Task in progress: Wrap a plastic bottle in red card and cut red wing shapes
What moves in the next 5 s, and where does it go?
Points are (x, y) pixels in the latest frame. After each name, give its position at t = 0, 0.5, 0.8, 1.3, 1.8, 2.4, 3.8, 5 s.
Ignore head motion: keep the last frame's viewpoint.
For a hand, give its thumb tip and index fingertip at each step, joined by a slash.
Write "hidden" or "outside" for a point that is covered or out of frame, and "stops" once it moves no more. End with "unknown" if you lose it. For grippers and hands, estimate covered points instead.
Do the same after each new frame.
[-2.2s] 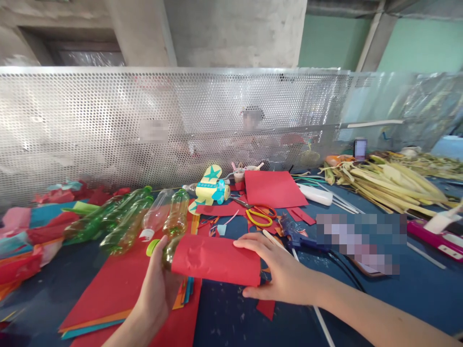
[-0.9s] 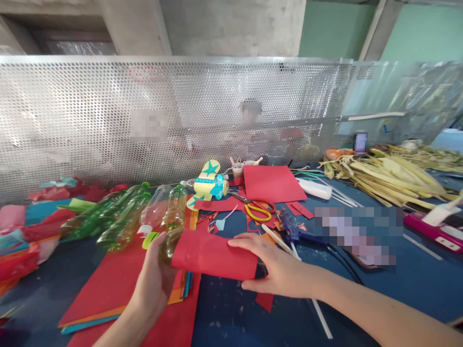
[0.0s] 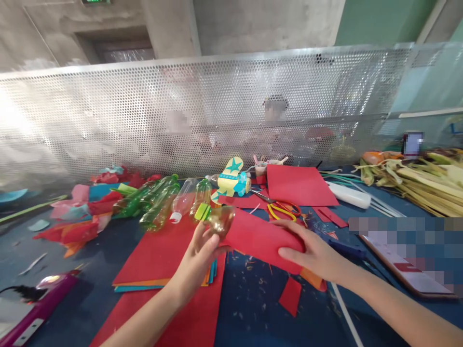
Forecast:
plastic bottle wrapped in red card: (255, 237) (264, 261) (259, 265) (244, 247) (239, 237) (271, 196) (245, 226) (243, 225)
left hand: (219, 233)/(219, 215) (220, 239)/(228, 218) (218, 240)/(225, 225) (212, 220)/(224, 220) (212, 221)/(219, 219) (208, 219)/(212, 219) (225, 235)/(218, 215) (231, 244)/(243, 232)
right hand: (276, 249)/(268, 226) (276, 244)/(266, 275) (280, 258)/(258, 260) (284, 231)/(261, 232) (276, 273)/(265, 228) (296, 202)/(290, 207) (285, 231)/(277, 207) (299, 336)/outside

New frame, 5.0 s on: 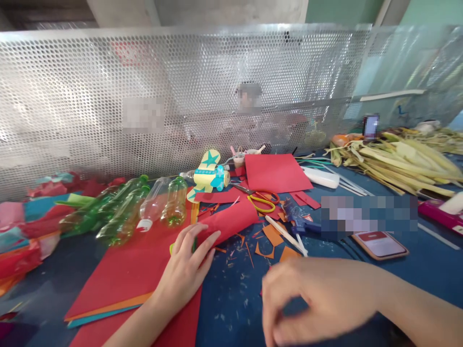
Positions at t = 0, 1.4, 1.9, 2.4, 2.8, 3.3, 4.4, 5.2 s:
large red card sheet: (276, 173) (285, 166) (222, 223) (222, 257) (215, 238) (219, 229) (224, 216) (224, 220)
left hand: (209, 248)/(221, 233) (208, 248)/(221, 234) (202, 243)/(203, 230) (194, 239)/(206, 245) (195, 237)/(203, 238) (197, 242)/(200, 247) (206, 243)/(201, 220) (209, 242)/(208, 234)
right hand: (275, 346)/outside (253, 161)/(257, 154) (246, 262)/(237, 256) (256, 321)/(251, 299) (263, 258)/(259, 261) (263, 241)/(272, 221) (272, 226)/(269, 225) (270, 226)/(273, 226)

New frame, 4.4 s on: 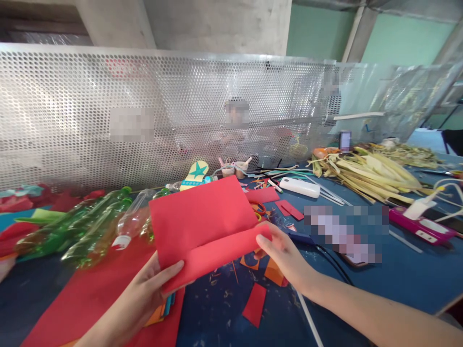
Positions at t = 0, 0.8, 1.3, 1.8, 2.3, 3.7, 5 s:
large red card sheet: (206, 229) (207, 233) (210, 229) (208, 231) (203, 232) (206, 232) (216, 223)
left hand: (187, 259)/(185, 234) (190, 258)/(191, 250) (189, 258)/(196, 251) (183, 253)/(189, 247) (181, 254)/(184, 246) (181, 252)/(186, 245) (190, 262)/(188, 259)
right hand: (254, 238)/(252, 237) (252, 238)/(256, 238) (250, 237)/(248, 233) (248, 242)/(244, 233) (246, 247)/(243, 239) (246, 248)/(239, 232) (249, 244)/(244, 233)

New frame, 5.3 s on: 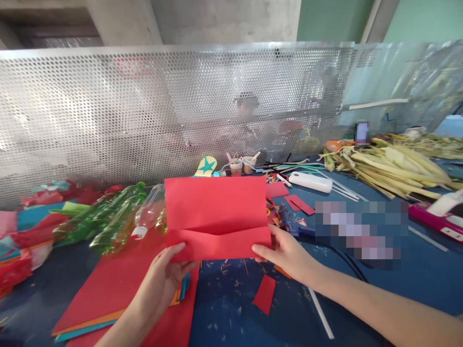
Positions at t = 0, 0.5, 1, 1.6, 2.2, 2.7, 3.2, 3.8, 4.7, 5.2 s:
large red card sheet: (217, 218) (221, 225) (262, 175) (251, 155) (246, 172) (258, 186) stops
red card strip: (276, 190) (276, 190) (276, 190) (276, 190) (276, 172) (275, 158) (247, 193) (213, 287) (221, 268) (231, 294)
left hand: (186, 244)/(183, 247) (188, 243)/(181, 236) (179, 238)/(178, 231) (188, 239)/(189, 223) (186, 238)/(188, 224) (186, 237)/(187, 223) (202, 251)/(203, 228) (217, 247)/(219, 247) (211, 255)/(240, 263) (216, 251)/(225, 246)
right hand: (253, 246)/(250, 233) (251, 255)/(249, 240) (281, 205)/(283, 206) (259, 167)/(259, 166) (259, 179)/(260, 174) (278, 151)/(273, 153) (275, 191)/(276, 186) (242, 284)/(233, 285) (240, 270)/(254, 277) (263, 307)/(261, 316)

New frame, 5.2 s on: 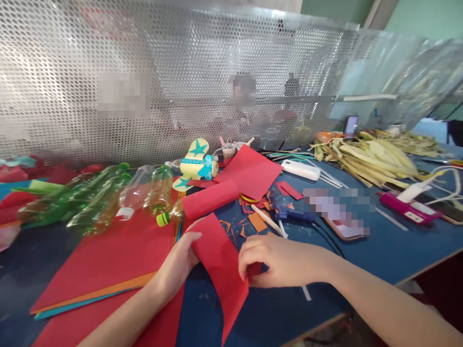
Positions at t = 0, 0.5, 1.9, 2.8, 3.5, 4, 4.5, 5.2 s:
red card strip: (223, 268) (244, 279) (261, 274) stops
smartphone in pink case: (335, 214) (335, 214) (332, 210) (318, 191) (322, 188) stops
cream marker pen: (267, 221) (267, 221) (267, 221) (267, 221) (267, 221) (267, 221) (270, 208) (269, 210)
blue hot glue gun: (291, 215) (291, 215) (291, 215) (291, 215) (280, 202) (287, 196) (293, 201) (300, 207)
left hand: (207, 231)/(215, 227) (220, 239)/(220, 215) (235, 273)/(240, 258) (234, 272)/(239, 257) (237, 279)/(243, 258) (242, 282)/(250, 257) (238, 271)/(245, 250) (239, 279)/(248, 253)
right hand: (251, 279)/(249, 286) (292, 222)/(282, 214) (323, 211)/(342, 200) (312, 193)/(322, 185) (291, 211)/(285, 204) (288, 211)/(285, 206) (265, 208)/(262, 206) (267, 190)/(263, 206)

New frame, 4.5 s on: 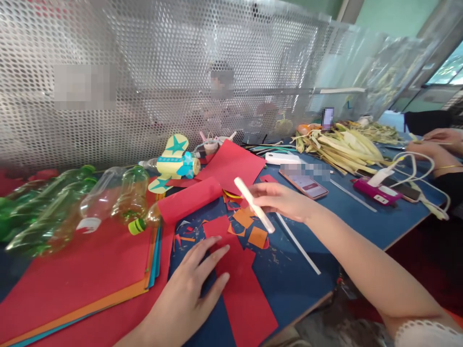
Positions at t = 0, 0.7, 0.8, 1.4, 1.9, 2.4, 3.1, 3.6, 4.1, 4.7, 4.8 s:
cream marker pen: (254, 204) (253, 205) (254, 206) (233, 249) (234, 248) (251, 208) (243, 222) (241, 228) (240, 231) (243, 223) (245, 221)
left hand: (223, 274)/(230, 250) (225, 282)/(234, 253) (224, 278)/(231, 247) (210, 282)/(225, 266) (222, 260)/(224, 262) (224, 268)/(218, 252) (242, 328)/(244, 279) (241, 326)/(243, 279) stops
right hand: (248, 205)/(245, 203) (249, 187)/(246, 203) (252, 186)/(244, 205) (229, 260)/(230, 249) (228, 264)/(229, 256) (248, 202)/(247, 210) (233, 221)/(245, 222) (231, 229)/(243, 229) (230, 232)/(242, 232) (233, 222)/(246, 224) (235, 220)/(248, 222)

